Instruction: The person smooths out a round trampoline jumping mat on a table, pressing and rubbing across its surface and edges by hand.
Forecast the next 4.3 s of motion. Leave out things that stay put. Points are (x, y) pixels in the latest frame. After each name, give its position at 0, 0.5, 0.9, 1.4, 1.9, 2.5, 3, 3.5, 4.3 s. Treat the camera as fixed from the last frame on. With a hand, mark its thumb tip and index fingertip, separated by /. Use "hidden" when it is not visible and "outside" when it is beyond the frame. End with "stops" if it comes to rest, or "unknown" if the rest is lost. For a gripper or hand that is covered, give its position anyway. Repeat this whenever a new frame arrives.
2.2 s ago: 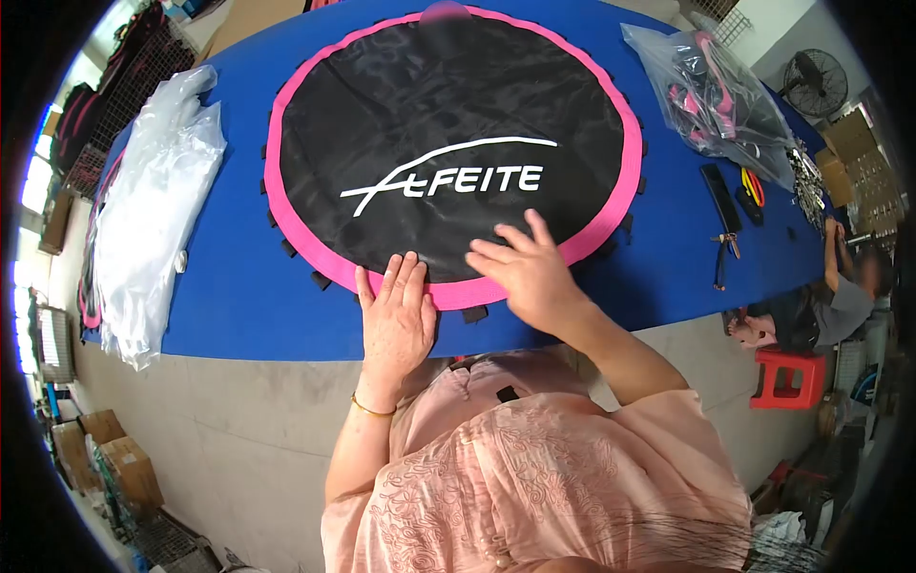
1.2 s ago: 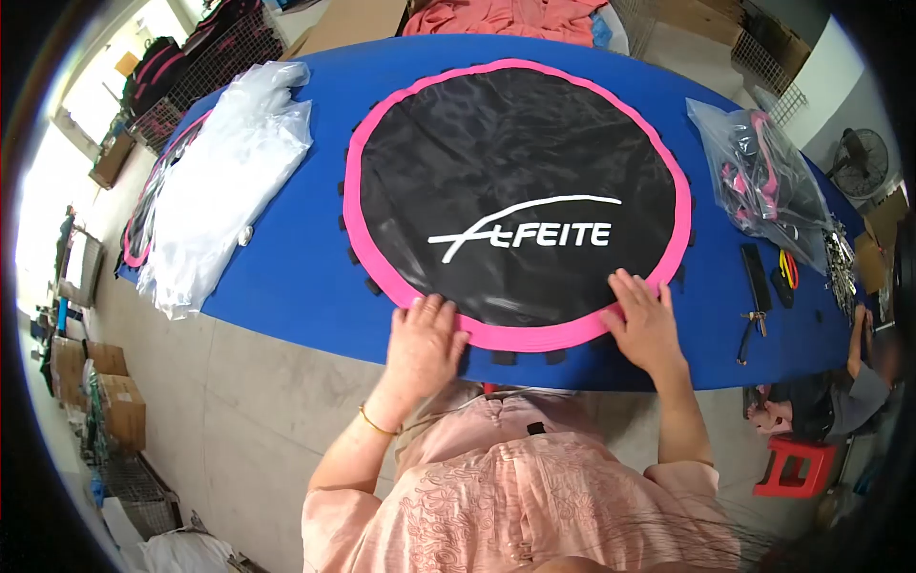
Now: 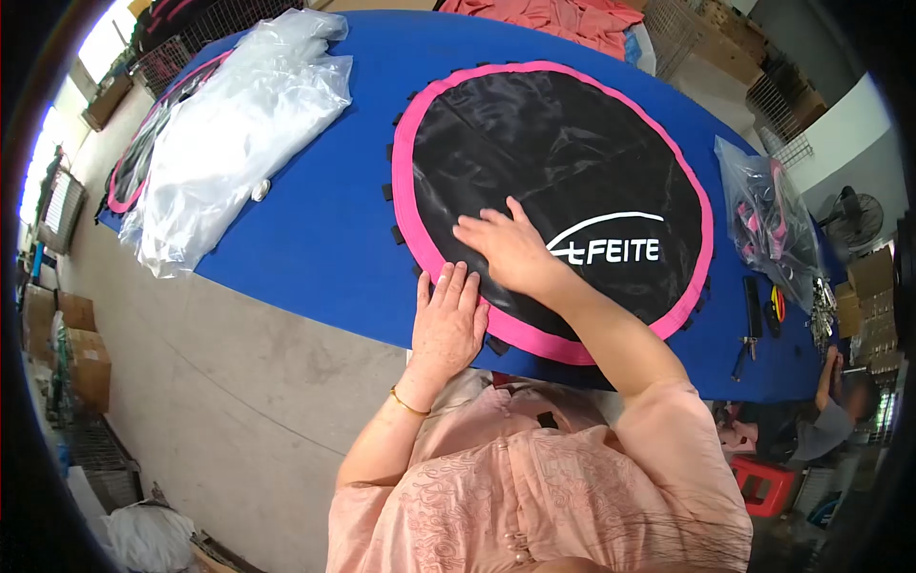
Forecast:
round black trampoline mat with pink rim: (551, 196) (579, 199) (587, 204) stops
small black plastic ring: hidden hidden (499, 270) (499, 270) (559, 272) (441, 218) (446, 233) (434, 228) (443, 232)
left hand: (484, 305)/(473, 275) (482, 304)/(472, 275) (481, 306)/(472, 276) (573, 358)/(566, 318) (577, 318)/(567, 283) (468, 245)/(460, 221) (473, 265)/(468, 238) (466, 264)/(456, 230) (473, 261)/(470, 234)
right hand: (491, 253)/(461, 229) (501, 297)/(493, 271) (596, 332)/(609, 299) (668, 285)/(670, 267) (597, 200)/(604, 180) stops

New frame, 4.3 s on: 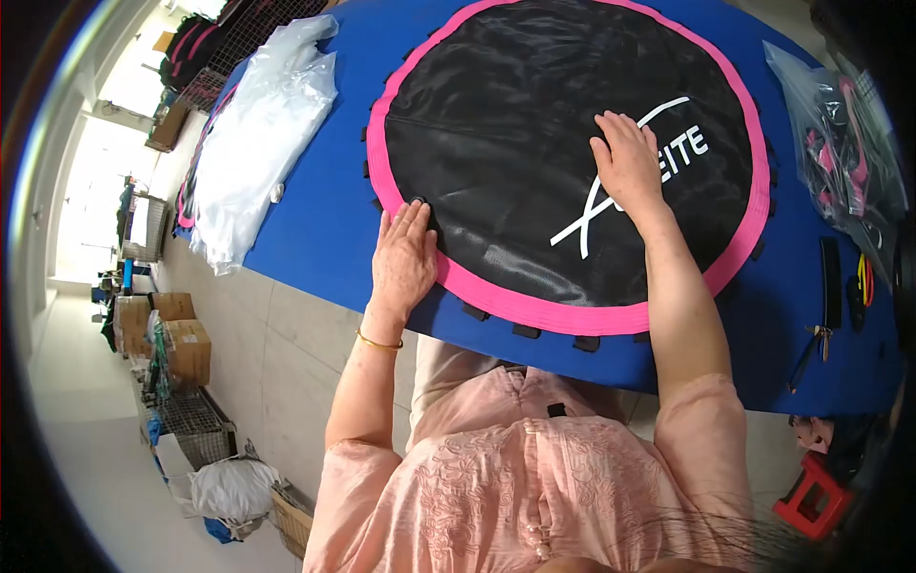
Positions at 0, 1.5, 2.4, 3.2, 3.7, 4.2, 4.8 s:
small black plastic ring: (419, 203) (553, 273) hidden hidden hidden hidden hidden
left hand: (430, 233)/(427, 205) (550, 320)/(562, 287) (485, 164)/(481, 135) (482, 153)/(476, 124) (404, 134)/(399, 116) (418, 102)/(412, 86) (541, 106)/(538, 81)

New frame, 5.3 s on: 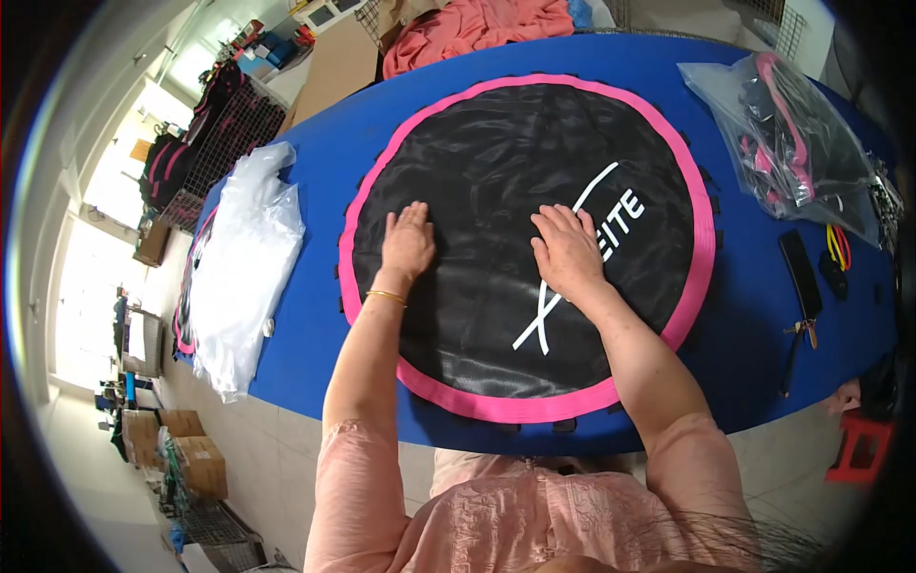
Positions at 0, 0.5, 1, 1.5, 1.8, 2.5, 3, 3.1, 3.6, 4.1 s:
small black plastic ring: hidden hidden (484, 256) (429, 260) (477, 265) hidden hidden hidden hidden hidden
left hand: (428, 225)/(421, 203) (467, 228)/(463, 205) (487, 292)/(490, 261) (439, 290)/(435, 260) (481, 300)/(480, 268) (388, 273)/(380, 251) (488, 262)/(481, 234) (477, 264)/(471, 236) (369, 272)/(359, 253) (488, 308)/(487, 276)

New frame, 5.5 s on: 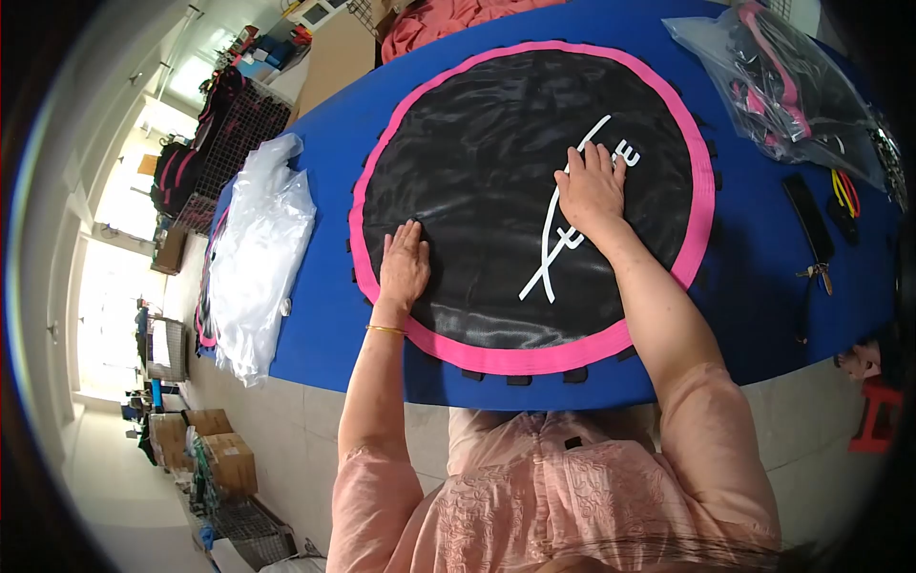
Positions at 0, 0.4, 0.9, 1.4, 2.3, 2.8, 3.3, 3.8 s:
small black plastic ring: hidden hidden hidden hidden hidden hidden (555, 326) (531, 319)
left hand: (423, 243)/(416, 221) (472, 263)/(467, 235) (401, 270)/(392, 253) (408, 299)/(395, 278) (434, 319)/(420, 296) (513, 356)/(505, 320) (563, 374)/(561, 336) (539, 363)/(536, 328)

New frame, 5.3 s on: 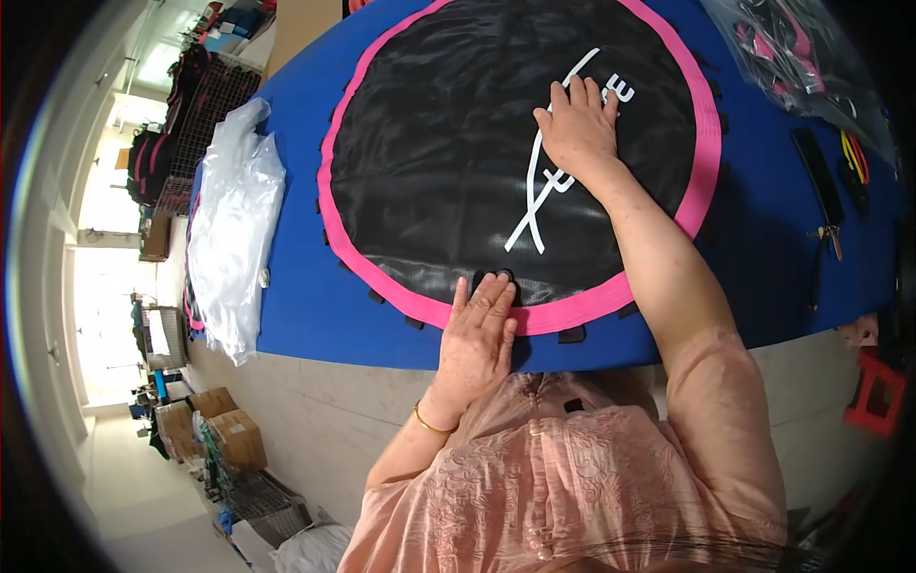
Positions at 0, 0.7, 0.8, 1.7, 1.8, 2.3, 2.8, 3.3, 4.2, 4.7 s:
round black trampoline mat with pink rim: (520, 140) (520, 143) (516, 143) (519, 138) (519, 136) (515, 133) (512, 132) (495, 132) (481, 152) (455, 163)
small black plastic ring: (505, 276) (522, 285) (545, 282) (407, 236) hidden hidden hidden hidden hidden hidden
left hand: (512, 319)/(510, 284) (520, 327)/(525, 297) (543, 328)/(549, 296) (421, 262)/(412, 240) (446, 251)/(438, 223) (517, 175)/(508, 141) (408, 208)/(392, 184) (470, 285)/(445, 245) (470, 280)/(444, 245) (468, 288)/(452, 257)

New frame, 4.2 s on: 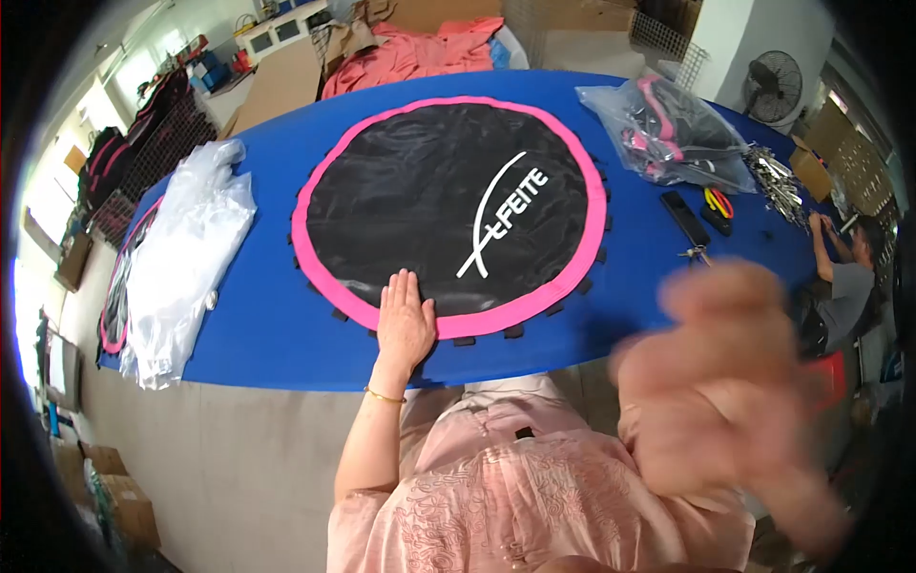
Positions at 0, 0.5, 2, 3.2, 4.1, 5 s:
round black trampoline mat with pink rim: (449, 203) (433, 206) (422, 210) (434, 206) (440, 207) (445, 207)
left hand: (428, 301)/(408, 273) (429, 304)/(417, 279) (428, 329)/(411, 303) (424, 321)/(409, 299) stops
right hand: (738, 448)/(690, 418) (466, 247)/(451, 237) (429, 221)/(425, 204) (425, 175)/(426, 163) (491, 184)/(490, 178) (424, 268)/(416, 244)

